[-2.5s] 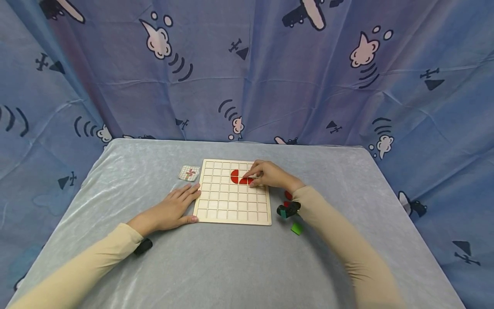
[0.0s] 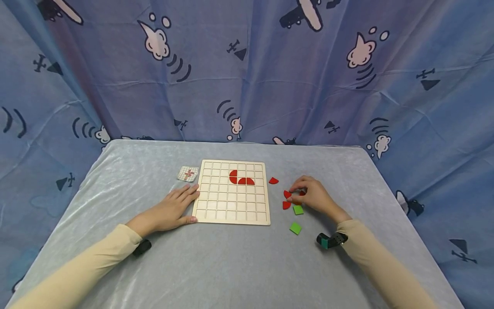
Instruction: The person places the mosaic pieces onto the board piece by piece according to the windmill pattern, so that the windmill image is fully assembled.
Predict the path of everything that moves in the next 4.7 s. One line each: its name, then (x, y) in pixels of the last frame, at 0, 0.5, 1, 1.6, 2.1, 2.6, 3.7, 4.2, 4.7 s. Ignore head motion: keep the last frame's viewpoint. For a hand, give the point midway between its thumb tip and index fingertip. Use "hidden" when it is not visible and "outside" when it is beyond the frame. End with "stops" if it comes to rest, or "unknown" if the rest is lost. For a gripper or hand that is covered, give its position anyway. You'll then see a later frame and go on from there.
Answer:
red quarter-circle mosaic piece: (287, 194) (287, 194) (286, 192) (285, 193) (284, 191) (267, 189) (232, 185) (226, 187) (225, 187)
right hand: (296, 196) (297, 196) (296, 195) (295, 194) (292, 194) (277, 190) (242, 187) (235, 188) (235, 188)

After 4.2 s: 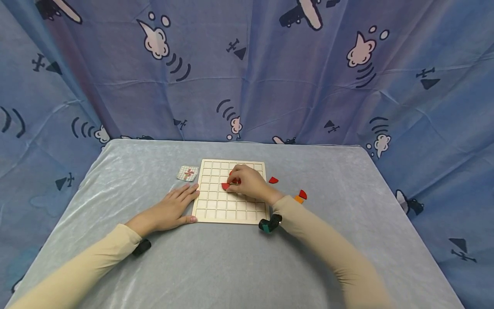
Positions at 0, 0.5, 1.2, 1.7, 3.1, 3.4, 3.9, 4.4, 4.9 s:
right hand: (235, 187) (235, 187) (233, 188) (234, 188) (276, 173) (283, 178) (281, 181) stops

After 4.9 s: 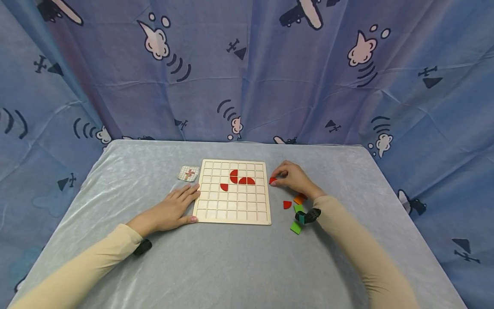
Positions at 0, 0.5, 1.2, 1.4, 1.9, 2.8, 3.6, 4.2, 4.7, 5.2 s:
red quarter-circle mosaic piece: (272, 180) (269, 180) (248, 182) (241, 183) (233, 186) stops
right hand: (279, 181) (275, 180) (253, 184) (247, 185) (240, 188) (239, 188) (239, 188) (241, 183) (276, 176) (308, 188)

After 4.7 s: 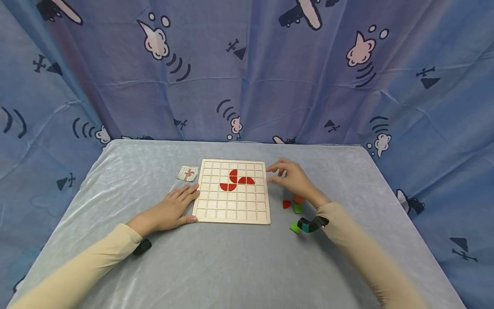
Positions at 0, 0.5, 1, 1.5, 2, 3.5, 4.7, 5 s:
red quarter-circle mosaic piece: (303, 193) (303, 193) (303, 193) (302, 192) (302, 191) (302, 191) (295, 188) (286, 187)
right hand: (275, 176) (308, 187) (311, 192) (310, 192) (310, 192) (310, 192) (303, 189) (294, 189)

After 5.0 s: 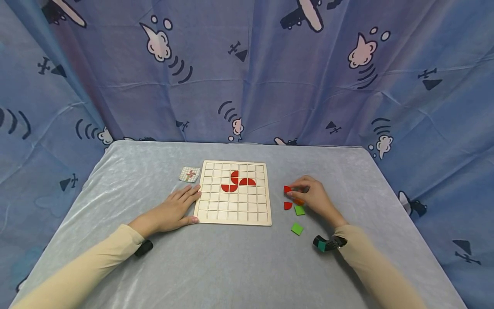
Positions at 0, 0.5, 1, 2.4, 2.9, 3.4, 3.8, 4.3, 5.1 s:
red quarter-circle mosaic piece: (287, 189) (266, 187) (248, 187) (242, 188) stops
right hand: (295, 190) (274, 189) (256, 188) (250, 189) (250, 188) (260, 183) (280, 187) (296, 202) (294, 206)

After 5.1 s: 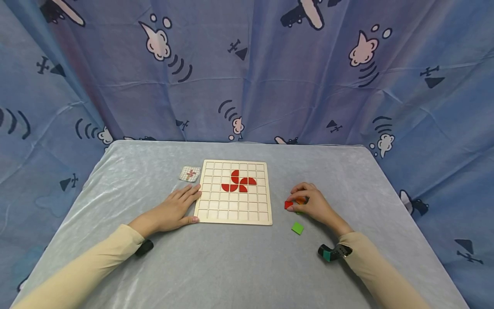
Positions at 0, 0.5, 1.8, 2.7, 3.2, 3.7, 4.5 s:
red quarter-circle mosaic piece: (288, 204) (287, 203) (249, 196) (243, 196) stops
right hand: (295, 205) (294, 204) (255, 196) (250, 196) stops

